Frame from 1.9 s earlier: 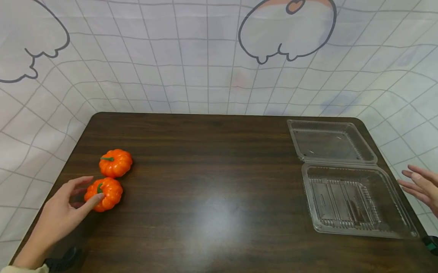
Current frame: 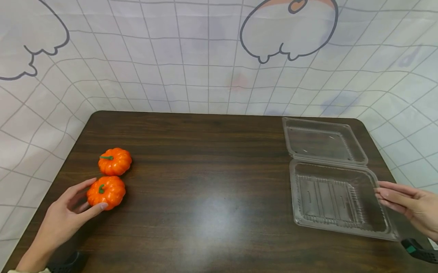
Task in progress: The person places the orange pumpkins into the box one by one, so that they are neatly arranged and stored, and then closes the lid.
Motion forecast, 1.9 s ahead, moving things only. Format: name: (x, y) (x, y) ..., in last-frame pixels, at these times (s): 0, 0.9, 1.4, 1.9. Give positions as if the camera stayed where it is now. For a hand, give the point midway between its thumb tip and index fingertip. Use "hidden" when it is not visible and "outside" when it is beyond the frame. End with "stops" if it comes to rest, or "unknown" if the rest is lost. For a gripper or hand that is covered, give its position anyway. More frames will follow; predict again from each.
small orange pumpkin: (107, 193) (114, 189) (119, 185) (127, 182)
clear plastic clamshell box: (335, 184) (311, 183) (294, 183) (276, 184)
left hand: (105, 189) (112, 185) (118, 183) (124, 181)
right hand: (376, 185) (352, 184) (333, 184) (316, 181)

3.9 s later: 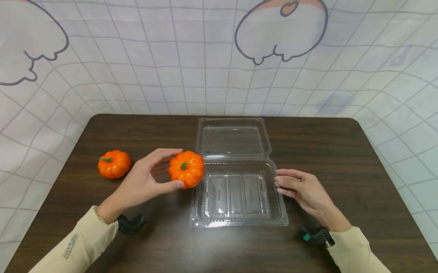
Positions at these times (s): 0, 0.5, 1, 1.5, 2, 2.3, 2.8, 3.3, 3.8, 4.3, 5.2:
small orange pumpkin: (187, 169) (201, 167) (220, 169) (232, 172) (241, 177) (245, 179) (248, 181) (250, 187) (249, 193) stops
left hand: (184, 166) (198, 164) (216, 165) (230, 169) (238, 173) (244, 175) (247, 176) (250, 182) (250, 187) (251, 187) (240, 173)

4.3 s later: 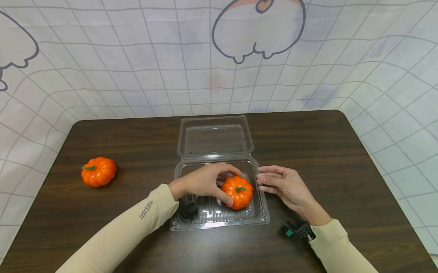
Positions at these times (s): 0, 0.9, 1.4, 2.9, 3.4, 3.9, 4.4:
left hand: (237, 187) (225, 174) (203, 164) (126, 149) (105, 155) (90, 163) (85, 169)

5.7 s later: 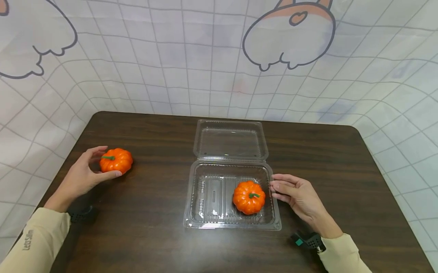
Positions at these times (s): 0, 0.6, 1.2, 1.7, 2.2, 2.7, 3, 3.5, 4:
small orange pumpkin: (116, 162) (115, 161) (117, 159) (129, 157) (143, 157) (160, 160) (172, 164) (189, 168) (203, 172)
left hand: (117, 159) (117, 159) (120, 157) (130, 155) (144, 156) (159, 161) (171, 163) (187, 167) (202, 171)

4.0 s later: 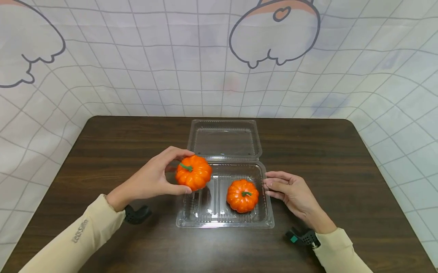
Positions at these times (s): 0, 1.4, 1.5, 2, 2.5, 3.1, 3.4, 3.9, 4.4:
small orange pumpkin: (194, 173) (212, 188) (213, 188) (211, 189) (211, 192) (211, 195) stops
left hand: (194, 172) (214, 186) (215, 186) (213, 187) (212, 186) (209, 178) (201, 167) (184, 142) (178, 135)

